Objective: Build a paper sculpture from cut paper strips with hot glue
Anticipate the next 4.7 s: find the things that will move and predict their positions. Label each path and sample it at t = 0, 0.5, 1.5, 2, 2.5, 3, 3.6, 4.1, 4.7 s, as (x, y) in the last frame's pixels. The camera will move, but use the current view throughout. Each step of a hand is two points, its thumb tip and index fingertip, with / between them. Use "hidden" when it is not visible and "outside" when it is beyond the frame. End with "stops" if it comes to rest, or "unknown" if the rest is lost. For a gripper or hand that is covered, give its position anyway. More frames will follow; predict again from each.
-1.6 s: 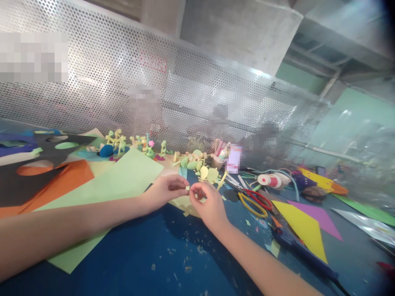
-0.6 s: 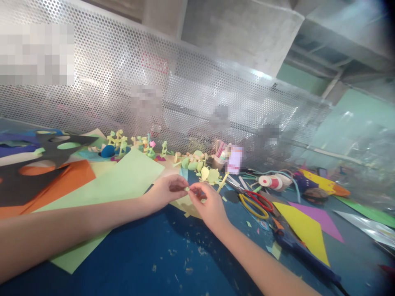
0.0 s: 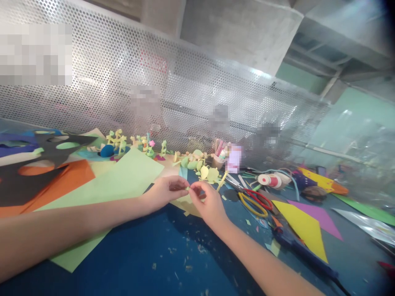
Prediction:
small green paper piece: (188, 189) (230, 167) (230, 202) stops
pale yellow paper rectangle: (186, 206) (186, 206) (196, 212) (183, 211) (178, 212) (189, 175) (192, 188) stops
large light green paper sheet: (106, 197) (106, 197) (106, 197) (106, 197) (87, 210) (98, 201) (138, 215) (161, 228) (165, 233)
left hand: (189, 192)/(190, 189) (185, 197)/(189, 197) (192, 199)/(194, 200) (173, 165)/(178, 161) (148, 166)/(165, 162) (159, 154)/(160, 159) (192, 200)/(192, 210) outside/(194, 275) (172, 270)/(179, 270)
right hand: (192, 191)/(190, 190) (231, 165)/(231, 167) (228, 194)/(237, 198) (199, 226)/(188, 206) (198, 226)/(189, 218) (190, 200)/(197, 180) (180, 238)/(167, 235) (218, 263)/(214, 269) (226, 274)/(227, 280)

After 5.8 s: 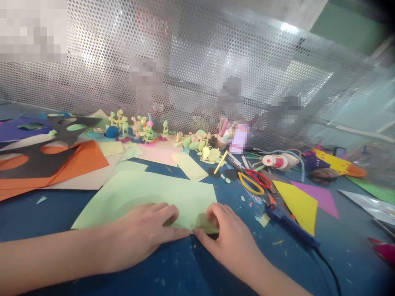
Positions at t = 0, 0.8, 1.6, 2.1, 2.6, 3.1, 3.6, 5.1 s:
large light green paper sheet: (157, 200) (161, 202) (164, 206) stops
left hand: (166, 233)/(192, 234) (168, 230)/(192, 239) (148, 232)/(166, 234) unknown
right hand: (201, 228)/(211, 224) (206, 231)/(202, 224) (194, 229)/(194, 233) (195, 229)/(190, 229) (195, 236)/(171, 236) (198, 238)/(174, 240) (198, 238)/(172, 239) (244, 241)/(219, 236)

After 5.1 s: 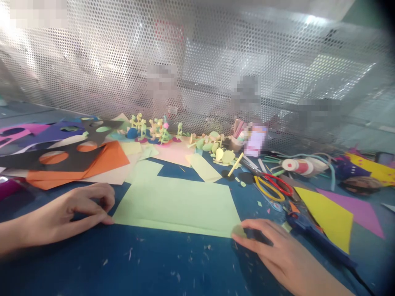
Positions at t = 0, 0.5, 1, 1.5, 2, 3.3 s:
large light green paper sheet: (179, 205) (180, 208) (186, 197) (219, 193) (212, 200) (206, 180)
left hand: (108, 213)/(110, 229) (117, 215)/(115, 212) (139, 161)/(154, 159) (189, 146)/(204, 155) (198, 184)/(204, 172) (189, 171)/(193, 165)
right hand: (262, 247)/(235, 239) (251, 242)/(237, 234) (234, 224)/(229, 226) (256, 194)/(253, 202) (245, 176)/(237, 182) (242, 183)/(241, 195)

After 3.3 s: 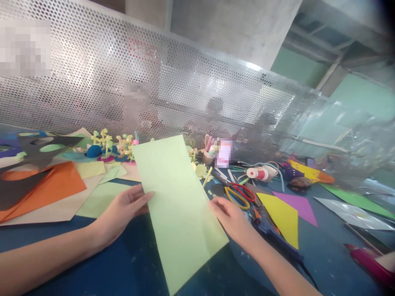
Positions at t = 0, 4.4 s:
large light green paper sheet: (176, 201) (154, 166)
left hand: (156, 195)/(163, 186) (138, 165)/(144, 159)

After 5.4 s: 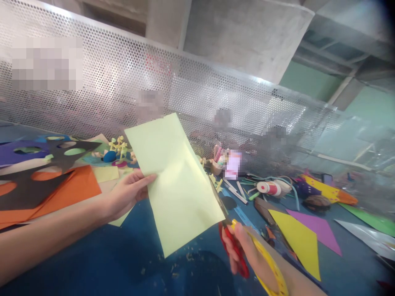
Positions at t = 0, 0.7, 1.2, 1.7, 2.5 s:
large light green paper sheet: (175, 181) (175, 180) (174, 194) (176, 199) (176, 200)
left hand: (156, 177)/(163, 171) (157, 177)/(162, 174) (161, 186)/(167, 178) (163, 190)/(170, 181) (163, 189)/(171, 181)
right hand: (231, 220)/(233, 251) (226, 227)/(237, 250) unknown

